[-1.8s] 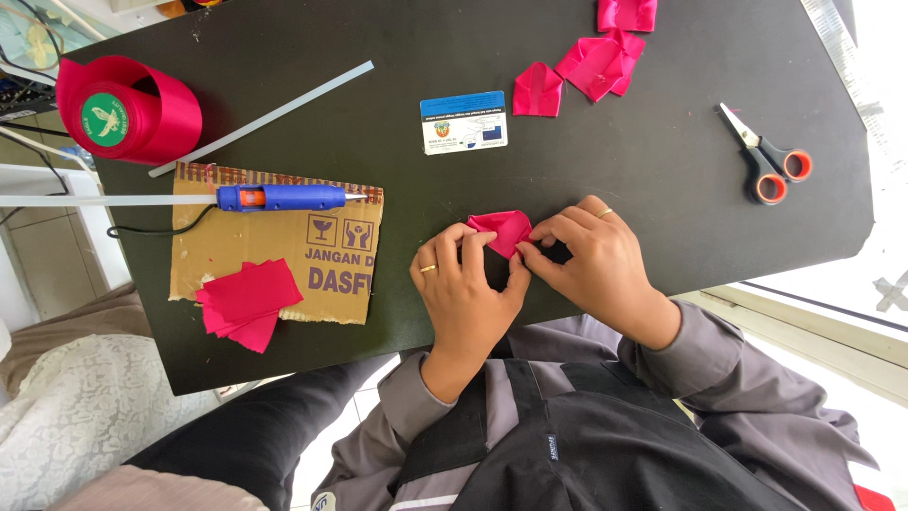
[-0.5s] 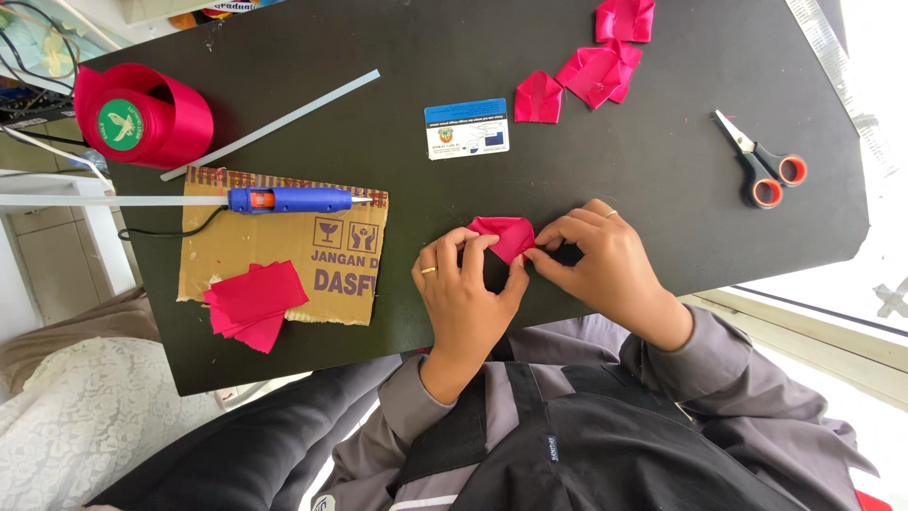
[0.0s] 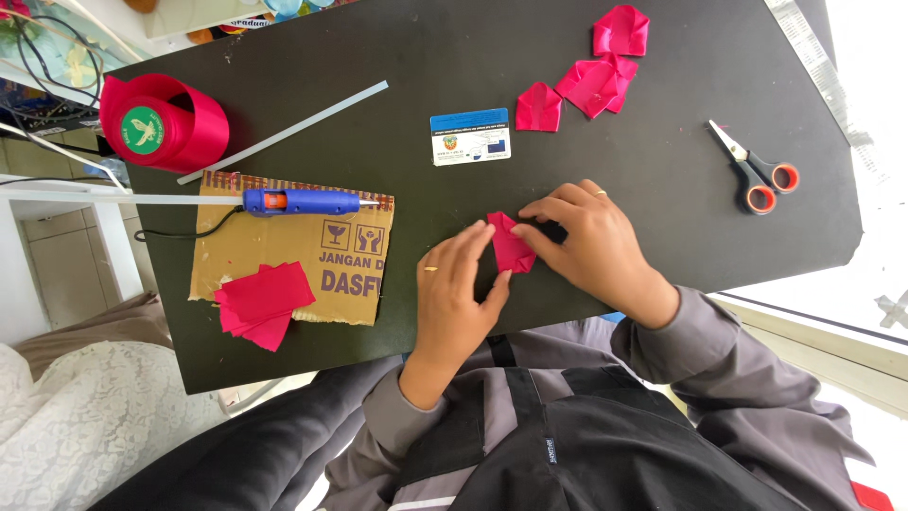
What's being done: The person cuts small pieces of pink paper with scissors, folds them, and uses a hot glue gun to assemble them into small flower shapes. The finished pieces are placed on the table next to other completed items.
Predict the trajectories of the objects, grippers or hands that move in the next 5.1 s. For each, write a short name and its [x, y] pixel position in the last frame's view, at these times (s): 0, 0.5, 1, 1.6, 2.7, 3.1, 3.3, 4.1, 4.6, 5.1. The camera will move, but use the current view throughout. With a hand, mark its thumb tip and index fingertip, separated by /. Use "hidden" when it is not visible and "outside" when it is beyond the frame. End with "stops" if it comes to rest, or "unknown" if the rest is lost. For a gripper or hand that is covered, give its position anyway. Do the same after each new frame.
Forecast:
folded pink ribbon petal: [509, 243] [492, 257] [451, 255] [455, 265] [379, 196] [379, 209] stops
left hand: [501, 271]/[489, 230] [461, 276]/[443, 249] [473, 271]/[470, 268] [424, 276]/[412, 255] [310, 284]/[309, 276] [321, 281]/[319, 273] [326, 280]/[324, 272] [324, 281]/[326, 272] [286, 290]/[262, 266] [297, 218]/[244, 190]
right hand: [527, 227]/[529, 220] [508, 243]/[507, 240] [483, 254]/[485, 252] [466, 248]/[457, 245] [386, 176]/[382, 170] [383, 189]/[381, 185] stops

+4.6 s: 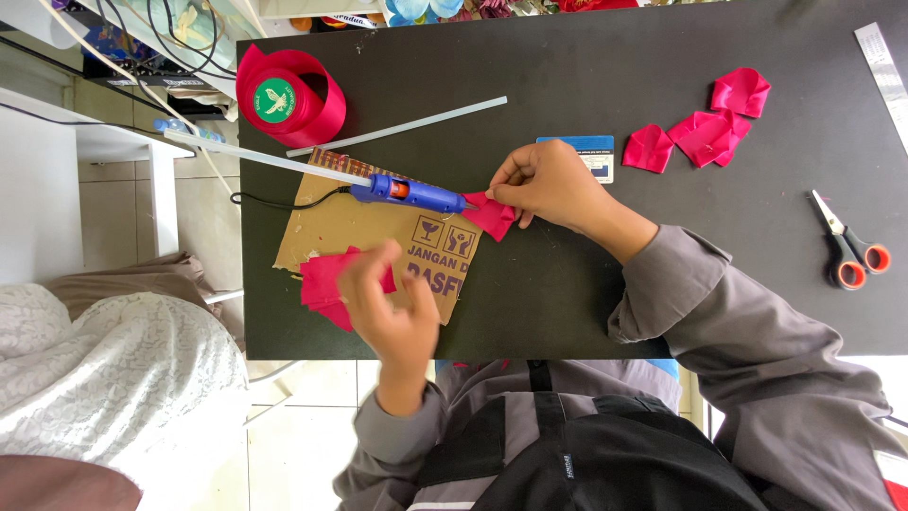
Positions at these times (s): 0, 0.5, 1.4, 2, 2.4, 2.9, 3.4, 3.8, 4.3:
folded pink ribbon petal: [490, 214] [490, 214] [495, 215] [494, 214] [495, 209] [497, 210] [500, 206] [502, 205] [604, 187]
left hand: [399, 273]/[390, 245] [412, 206]/[376, 171] [404, 203]/[374, 165] [403, 202]/[376, 166] [405, 203]/[375, 166] [405, 201]/[374, 165] [403, 203]/[374, 165] [404, 203]/[374, 163] [418, 225]/[354, 180]
right hand: [498, 195]/[497, 194] [501, 195]/[498, 193] [503, 197]/[500, 193] [507, 195]/[504, 192] [509, 192]/[504, 188] [510, 191]/[505, 187] [514, 188]/[508, 184] [513, 186]/[508, 182] [623, 175]/[622, 159]

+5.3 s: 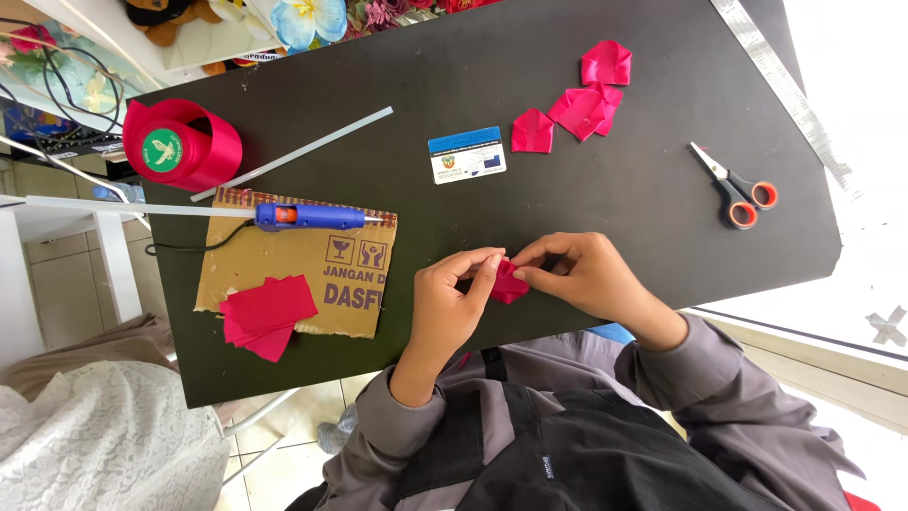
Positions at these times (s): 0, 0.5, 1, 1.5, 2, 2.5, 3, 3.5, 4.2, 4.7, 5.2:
folded pink ribbon petal: [508, 281] [508, 261] [503, 243] [445, 227] [399, 214] [383, 226] [381, 225] [381, 226] [383, 225] [532, 211] [536, 277]
left hand: [497, 258]/[504, 251] [497, 277]/[486, 246] [476, 270]/[479, 255] [338, 254]/[246, 202] [316, 237]/[257, 196] [313, 229]/[266, 201] [308, 229]/[267, 201] [304, 230]/[267, 199] [306, 229]/[267, 202] [308, 253]/[246, 234] [516, 260]/[520, 241]
right hand: [521, 273]/[512, 263] [531, 254]/[533, 247] [523, 230]/[522, 223] [457, 212]/[446, 206] [412, 204]/[403, 195] [395, 216]/[387, 208] [394, 216]/[386, 207] [395, 216]/[387, 207] [394, 217]/[387, 206] [545, 205]/[541, 189] [547, 272]/[541, 256]

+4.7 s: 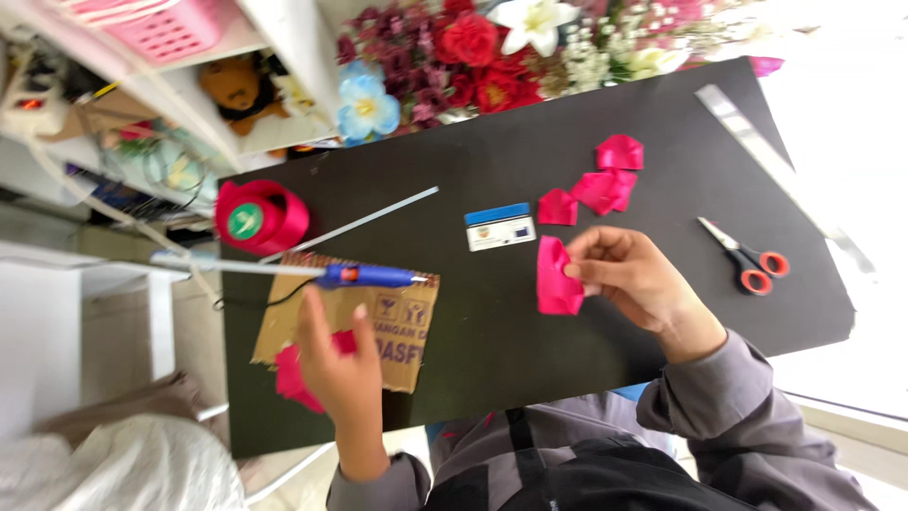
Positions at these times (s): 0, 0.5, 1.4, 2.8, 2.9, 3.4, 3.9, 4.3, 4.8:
folded pink ribbon petal: [558, 277] [562, 337] [556, 317] [541, 321] [540, 321] [542, 314] stops
left hand: [365, 309]/[318, 291] [544, 320]/[546, 304] [554, 331]/[543, 302] [540, 344]/[543, 339] [540, 342]/[542, 338] [542, 334]/[544, 333] [539, 333]/[540, 334] [540, 333]/[541, 333] [545, 331]/[548, 335]
right hand: [568, 272]/[564, 258] [573, 332]/[566, 317] [575, 314]/[575, 306] [563, 350]/[560, 348] [564, 346]/[563, 345] [567, 336]/[572, 339] [565, 338]/[562, 337] [565, 336]/[566, 339] [565, 338]/[569, 341]

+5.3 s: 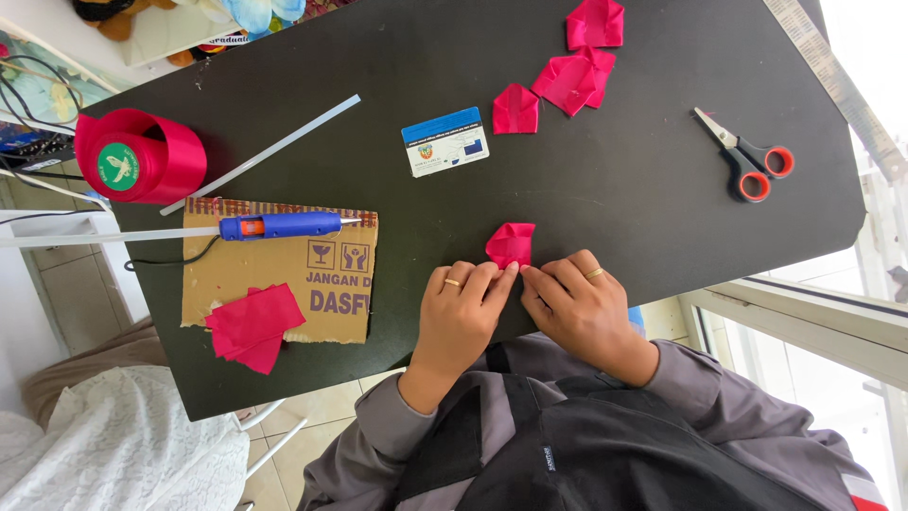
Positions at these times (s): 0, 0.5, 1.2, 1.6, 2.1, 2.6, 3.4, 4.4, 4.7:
folded pink ribbon petal: [509, 244] [513, 243] [513, 242] [512, 241] [515, 264] [567, 243] [659, 68] stops
left hand: [502, 270]/[516, 272] [492, 268]/[507, 267] [492, 267]/[506, 267] [491, 268]/[505, 270] [492, 283]/[504, 272] [530, 339]/[523, 349] [572, 386]/[576, 343] [410, 360]/[429, 364] [184, 368]/[198, 352]
right hand: [528, 273]/[530, 279] [530, 272]/[529, 274] [525, 272]/[523, 273] [533, 272]/[535, 279] [534, 246]/[536, 240] [611, 227]/[602, 237] [722, 47]/[702, 48] [463, 404]/[461, 401] [476, 344]/[479, 352]

